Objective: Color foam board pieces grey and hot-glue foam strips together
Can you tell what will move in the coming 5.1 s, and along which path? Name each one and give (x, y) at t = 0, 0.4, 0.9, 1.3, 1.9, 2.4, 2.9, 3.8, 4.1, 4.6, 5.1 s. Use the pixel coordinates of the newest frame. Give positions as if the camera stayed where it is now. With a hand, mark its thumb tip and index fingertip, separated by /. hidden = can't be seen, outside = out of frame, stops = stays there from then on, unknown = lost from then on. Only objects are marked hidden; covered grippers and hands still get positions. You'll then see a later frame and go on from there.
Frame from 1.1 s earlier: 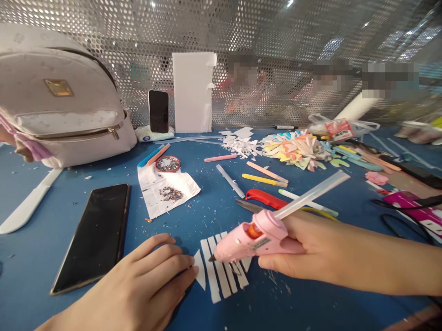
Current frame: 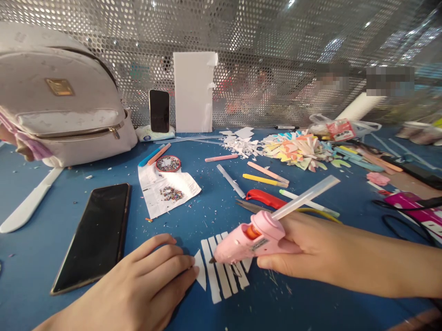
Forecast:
pink hot glue gun: (254, 239) (255, 240) (256, 238) (258, 242) (258, 240) (257, 237) (260, 234) (284, 239) (267, 239) (268, 227) (294, 217)
right hand: (257, 260)/(222, 245) (257, 262)/(221, 246) (258, 262)/(223, 250) (259, 263)/(224, 250) (261, 263)/(220, 235) (259, 258)/(222, 245) (259, 255)/(224, 241) (279, 268)/(274, 262) (263, 266)/(242, 263) (264, 252)/(238, 245) (285, 239)/(293, 251)

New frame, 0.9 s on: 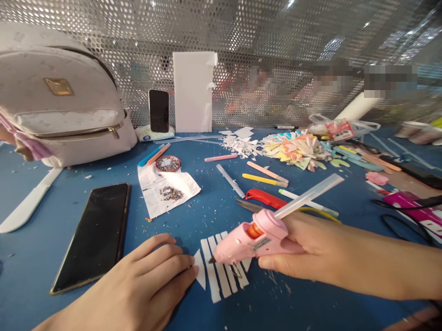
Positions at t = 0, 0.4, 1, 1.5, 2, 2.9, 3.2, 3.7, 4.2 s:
pink hot glue gun: (256, 238) (258, 241) (258, 240) (257, 237) (261, 234) (284, 239) (267, 239) (268, 227) (295, 216)
right hand: (258, 261)/(223, 250) (259, 262)/(224, 250) (261, 263)/(220, 235) (259, 258)/(222, 245) (259, 255)/(224, 241) (279, 268)/(274, 261) (263, 265)/(242, 263) (265, 252)/(239, 245) (285, 238)/(293, 251)

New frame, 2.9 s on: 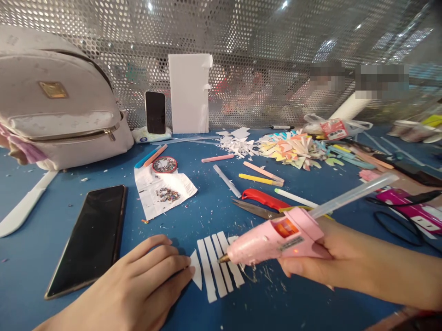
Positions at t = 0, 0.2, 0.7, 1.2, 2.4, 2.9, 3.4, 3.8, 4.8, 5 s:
pink hot glue gun: (285, 239) (268, 240) (268, 227) (294, 216) (274, 242) (271, 241) (271, 243) (274, 242) (277, 244) (274, 240)
left hand: (176, 288)/(196, 273) (179, 289)/(199, 275) (185, 289)/(200, 274) stops
right hand: (280, 269)/(274, 262) (264, 267)/(243, 265) (265, 253)/(239, 246) (285, 239)/(293, 251) (274, 266)/(240, 250) (272, 264)/(234, 245) (271, 266)/(240, 255) (273, 261)/(236, 246) (275, 264)/(241, 249) (273, 259)/(237, 245)

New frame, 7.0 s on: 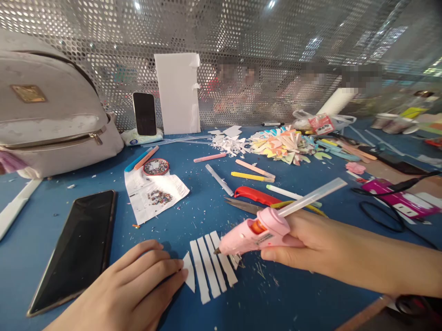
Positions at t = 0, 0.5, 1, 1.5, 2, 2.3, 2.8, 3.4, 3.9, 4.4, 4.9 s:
pink hot glue gun: (260, 234) (261, 234) (259, 235) (263, 238) (264, 238) (265, 237) (261, 235) (264, 237) (264, 241) (261, 235) (270, 228)
right hand: (263, 250)/(226, 237) (263, 250)/(231, 243) (260, 253)/(230, 249) (260, 256)/(230, 247) (263, 256)/(231, 243) (264, 258)/(232, 244) (260, 252)/(229, 244) (266, 259)/(232, 242) (264, 264)/(231, 244) (262, 256)/(230, 242) (265, 249)/(251, 252)

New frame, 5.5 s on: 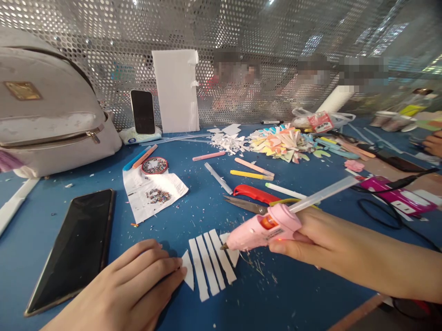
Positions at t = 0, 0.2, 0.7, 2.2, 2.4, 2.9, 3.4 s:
pink hot glue gun: (270, 229) (269, 229) (270, 229) (269, 229) (271, 230) (275, 235) (277, 235)
right hand: (265, 245)/(241, 241) (263, 242)/(237, 234) (265, 244)/(241, 241) (265, 249)/(240, 243) (268, 249)/(242, 240) (273, 256)/(245, 244) (276, 256)/(249, 242)

